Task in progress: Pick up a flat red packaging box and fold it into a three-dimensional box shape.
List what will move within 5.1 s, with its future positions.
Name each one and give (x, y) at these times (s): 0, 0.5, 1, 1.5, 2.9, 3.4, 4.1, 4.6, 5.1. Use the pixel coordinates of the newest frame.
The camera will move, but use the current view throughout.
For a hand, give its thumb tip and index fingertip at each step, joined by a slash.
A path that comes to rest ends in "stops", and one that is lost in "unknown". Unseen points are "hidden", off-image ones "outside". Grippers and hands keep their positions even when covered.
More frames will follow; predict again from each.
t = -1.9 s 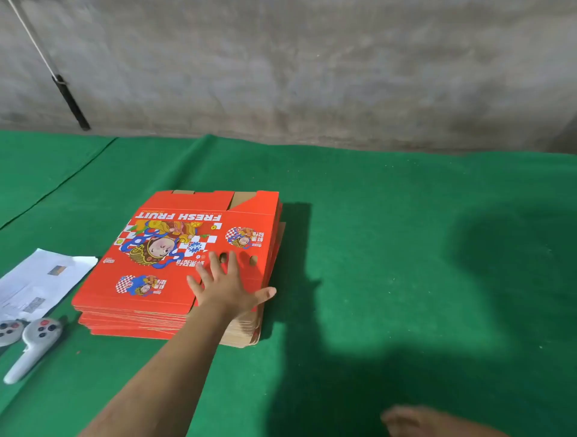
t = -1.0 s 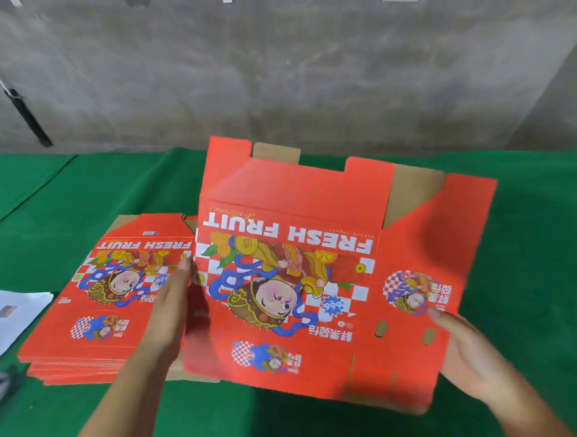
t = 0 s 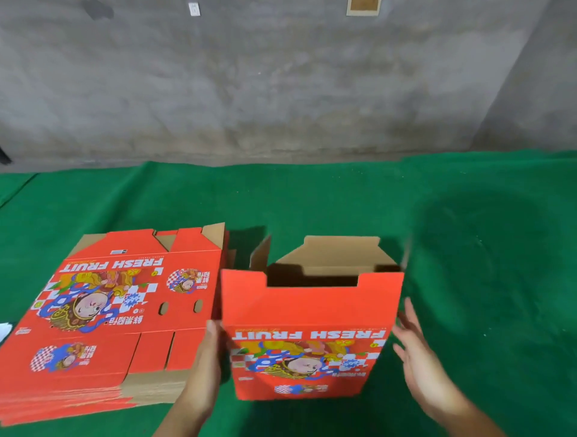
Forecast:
red fresh fruit cardboard box: (308, 320) (318, 315) (328, 323) (326, 306) (302, 314) (304, 325) (300, 320) (304, 331) (315, 287)
left hand: (236, 326)/(250, 318) (236, 302)/(241, 276) (250, 318)/(245, 346) (231, 298)/(236, 276) (273, 243)/(286, 247) (265, 264)/(281, 269) (297, 284)/(283, 254) (246, 270)/(247, 286) (272, 314)/(257, 283)
right hand: (386, 317)/(395, 291) (383, 311)/(383, 291) (409, 296)/(384, 299) (410, 295)/(385, 289) (370, 313)/(360, 277) (367, 262)/(360, 289) (318, 279)/(335, 251) (352, 275)/(353, 284) (365, 312)/(369, 293)

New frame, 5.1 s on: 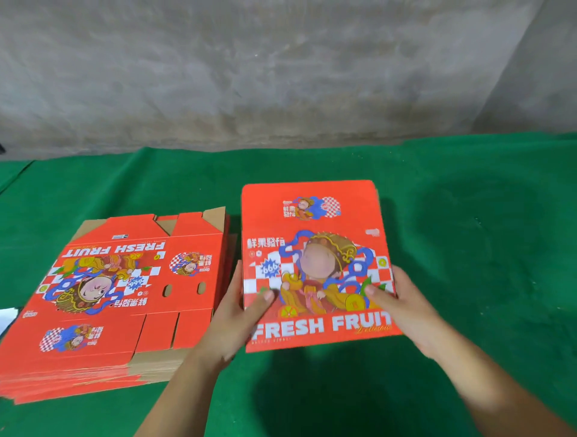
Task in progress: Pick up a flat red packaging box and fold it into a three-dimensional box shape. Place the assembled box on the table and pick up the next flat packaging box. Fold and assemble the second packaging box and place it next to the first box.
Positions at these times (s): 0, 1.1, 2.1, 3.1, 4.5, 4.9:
red fresh fruit cardboard box: (317, 264) (370, 283) (463, 226) (466, 241) stops
red fresh fruit cardboard box: (119, 288) (119, 288) (119, 288) (164, 295) (338, 277) (326, 291)
left hand: (274, 293)/(259, 264) (279, 317)/(287, 307) (281, 310)/(285, 296) (241, 323)/(236, 293) (269, 287)/(250, 261) (275, 295)/(248, 268)
right hand: (365, 290)/(370, 272) (394, 367)/(418, 279) (431, 274)/(513, 256) (248, 286)/(250, 290) unknown

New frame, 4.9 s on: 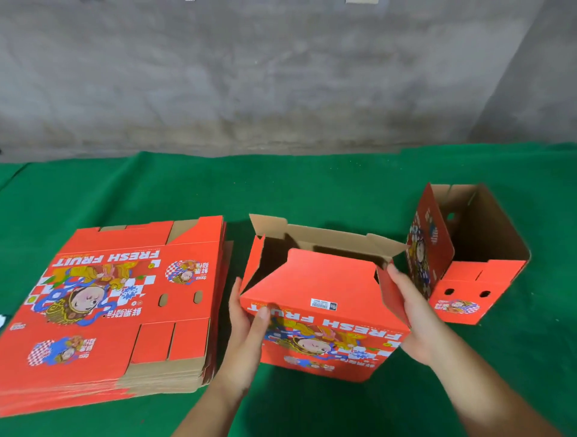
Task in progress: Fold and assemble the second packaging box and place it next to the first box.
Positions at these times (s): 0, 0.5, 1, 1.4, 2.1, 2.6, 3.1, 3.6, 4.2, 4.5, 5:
red fresh fruit cardboard box: (323, 302) (347, 288) (315, 294) (295, 314) (314, 317) (318, 314) (315, 322) (313, 328) (314, 324) (315, 326) (319, 333)
left hand: (271, 307)/(243, 278) (368, 327)/(314, 264) (275, 292)/(286, 283) (266, 253)/(270, 243) (243, 288)/(251, 275) (251, 283)/(231, 259) (294, 303)/(294, 270) (287, 275)/(285, 240) (304, 304)/(297, 262) (304, 300)/(296, 264) (253, 278)/(257, 288)
right hand: (385, 264)/(365, 273) (385, 306)/(386, 311) (353, 334)/(360, 299) (428, 254)/(412, 254) (383, 304)/(366, 291) (376, 296)/(415, 252) (384, 304)/(375, 263) (362, 312)/(353, 293) (340, 301)/(352, 265) (336, 294)/(358, 258) (370, 268)/(377, 262)

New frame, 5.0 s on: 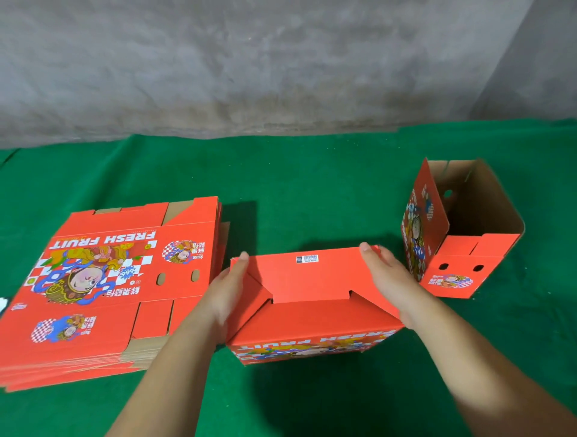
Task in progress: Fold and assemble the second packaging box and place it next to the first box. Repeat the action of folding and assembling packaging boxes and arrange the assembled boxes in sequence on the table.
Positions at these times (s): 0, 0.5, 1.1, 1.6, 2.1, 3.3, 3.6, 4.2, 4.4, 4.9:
red fresh fruit cardboard box: (313, 305) (311, 237) (316, 282) (322, 284) (384, 243) (429, 235) stops
red fresh fruit cardboard box: (112, 279) (112, 279) (112, 279) (112, 279) (112, 279) (112, 279) (121, 277) (228, 288) (240, 273) (250, 263)
red fresh fruit cardboard box: hidden hidden hidden hidden hidden hidden hidden (72, 317) (82, 312) (95, 299)
left hand: (248, 255)/(253, 265) (257, 283)/(231, 227) (253, 280)/(268, 284) (224, 294)/(235, 308) (340, 269)/(328, 267) (268, 253)/(277, 244) (156, 306)/(145, 283) (154, 317)/(127, 314) (146, 301)/(153, 308) (120, 304)/(148, 303)
right hand: (364, 242)/(371, 238) (374, 243)/(363, 254) (383, 287)/(362, 283) (378, 309)/(379, 296) (385, 318)/(397, 300) (263, 263)/(266, 252) (175, 320)/(181, 280) (317, 289)/(310, 280) (335, 292)/(326, 280) (340, 285)/(333, 273)

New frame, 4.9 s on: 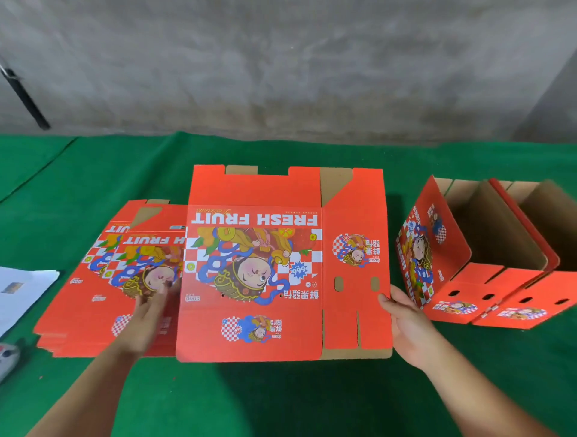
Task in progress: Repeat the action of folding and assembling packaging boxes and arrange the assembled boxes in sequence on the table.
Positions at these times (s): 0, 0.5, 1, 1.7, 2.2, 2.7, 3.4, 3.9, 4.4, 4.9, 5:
red fresh fruit cardboard box: (287, 264) (320, 245) (380, 272) (370, 308) (360, 309) (363, 311) (357, 317) (360, 311) (355, 307) stops
red fresh fruit cardboard box: (149, 279) (180, 276) stops
left hand: (167, 288)/(188, 290) (205, 240)/(241, 242) (294, 303)/(278, 268) (303, 328)/(278, 298) (298, 280)/(269, 240) (294, 256)/(267, 230) (269, 244)/(276, 248) (277, 256)/(266, 227) (328, 267)/(321, 228) (239, 264)/(263, 258) (260, 264)/(267, 253)
right hand: (376, 296)/(368, 283) (454, 250)/(411, 246) (442, 296)/(448, 304) (437, 315)/(426, 312) (449, 282)/(450, 259) (443, 295)/(431, 278) (448, 291)/(435, 273) (419, 295)/(447, 262) (421, 308)/(417, 273) (410, 314)/(412, 274) (410, 312)/(416, 270)

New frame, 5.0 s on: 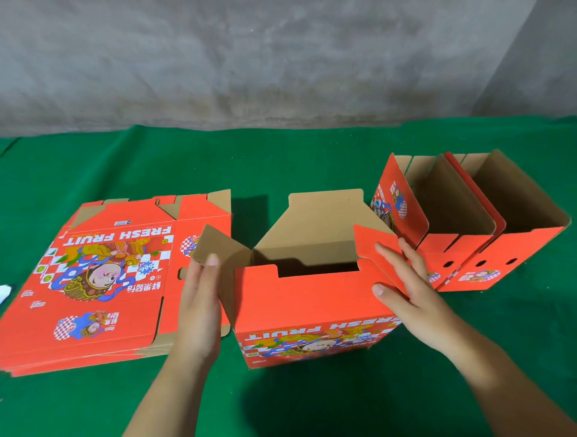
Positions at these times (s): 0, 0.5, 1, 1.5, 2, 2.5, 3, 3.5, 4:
red fresh fruit cardboard box: (317, 288) (320, 285) (318, 282) (318, 284) (318, 286) (322, 290) (319, 289) (326, 288) (327, 228)
left hand: (219, 255)/(228, 244) (232, 261)/(230, 246) (227, 253)/(232, 237) (241, 264)/(238, 225) (272, 273)/(280, 255) (278, 225)/(267, 232) (302, 254)/(273, 231) (248, 234)/(261, 234) (270, 240)/(264, 235)
right hand: (372, 286)/(376, 245) (403, 260)/(407, 233) (402, 260)/(420, 222) (343, 285)/(333, 267) (393, 266)/(408, 230) (388, 223)/(381, 239) (338, 249)/(362, 232) (385, 218)/(377, 225) (392, 239)/(378, 224)

